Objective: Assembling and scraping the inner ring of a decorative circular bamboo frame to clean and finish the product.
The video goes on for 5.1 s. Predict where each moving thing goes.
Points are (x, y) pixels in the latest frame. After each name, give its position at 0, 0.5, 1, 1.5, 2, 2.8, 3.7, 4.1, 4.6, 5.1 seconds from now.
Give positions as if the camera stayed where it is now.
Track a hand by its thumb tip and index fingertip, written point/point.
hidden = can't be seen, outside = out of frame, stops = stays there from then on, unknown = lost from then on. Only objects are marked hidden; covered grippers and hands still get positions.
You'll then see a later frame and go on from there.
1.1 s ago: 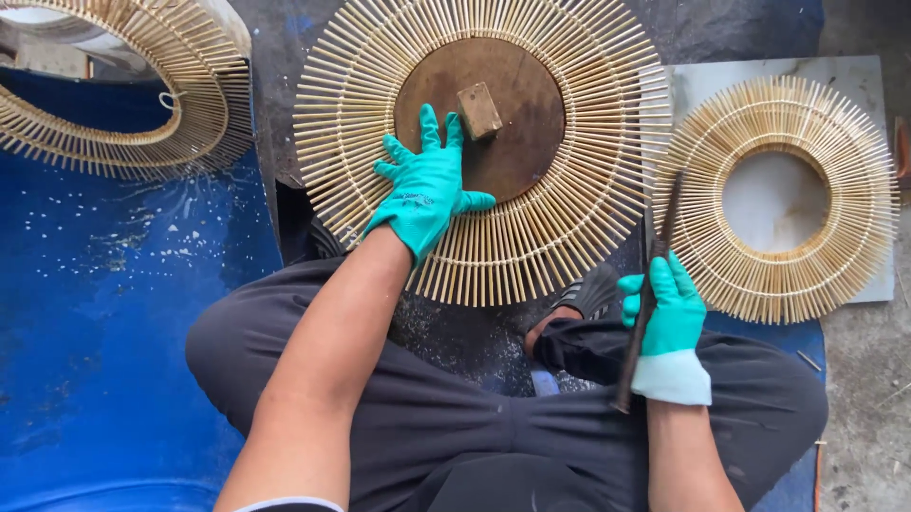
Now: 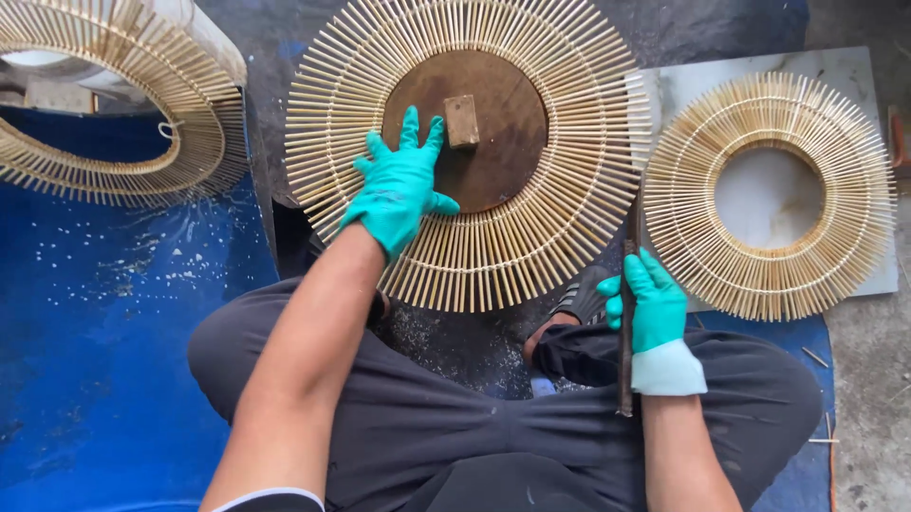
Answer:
large bamboo sunburst frame with wooden center disc: (467, 131) (468, 122) (469, 130) (473, 131) (477, 133) (474, 128) (481, 136) stops
long dark flat metal blade: (629, 296) (629, 292) (640, 297) (647, 288) (644, 290) (660, 310) (635, 322) (645, 312) (665, 299) (676, 322)
left hand: (456, 215)/(437, 118) (490, 200)/(435, 119) (484, 205)/(438, 115) (480, 209)/(443, 117) (469, 213)/(448, 116) (497, 204)/(436, 127) (480, 218)/(442, 128) (472, 215)/(450, 125) (495, 204)/(445, 124) (492, 206)/(447, 126)
right hand: (632, 261)/(628, 249) (634, 260)/(629, 245) (643, 264)/(643, 245) (657, 261)/(656, 248) (651, 259)/(652, 243) (667, 272)/(647, 260) (658, 273)/(612, 274) (678, 282)/(631, 274) (682, 284)/(665, 271) (697, 301)/(696, 270)

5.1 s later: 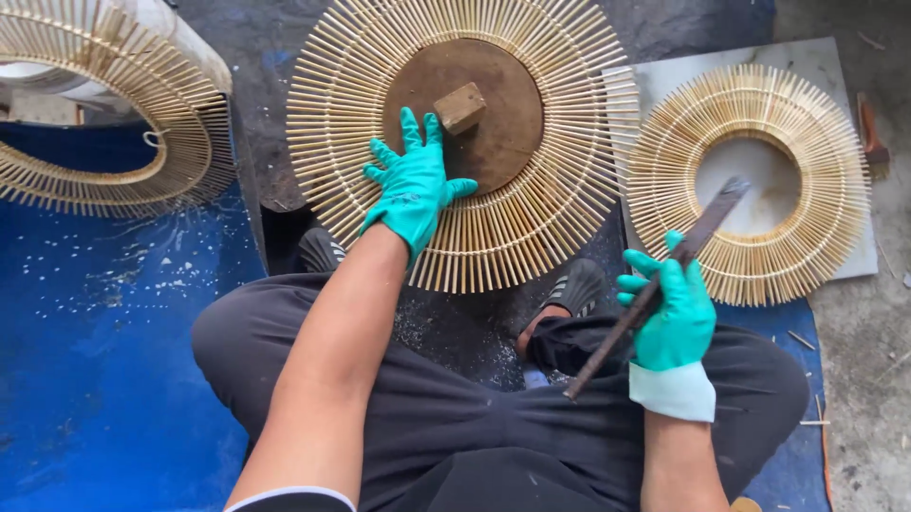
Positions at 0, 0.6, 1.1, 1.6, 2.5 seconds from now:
long dark flat metal blade: (658, 287) (625, 292) (628, 286) (621, 289) (629, 277)
right hand: (675, 264)/(673, 237) (639, 259)/(630, 244) (643, 258)/(637, 249) (629, 252)/(623, 243) (633, 245)/(628, 241)

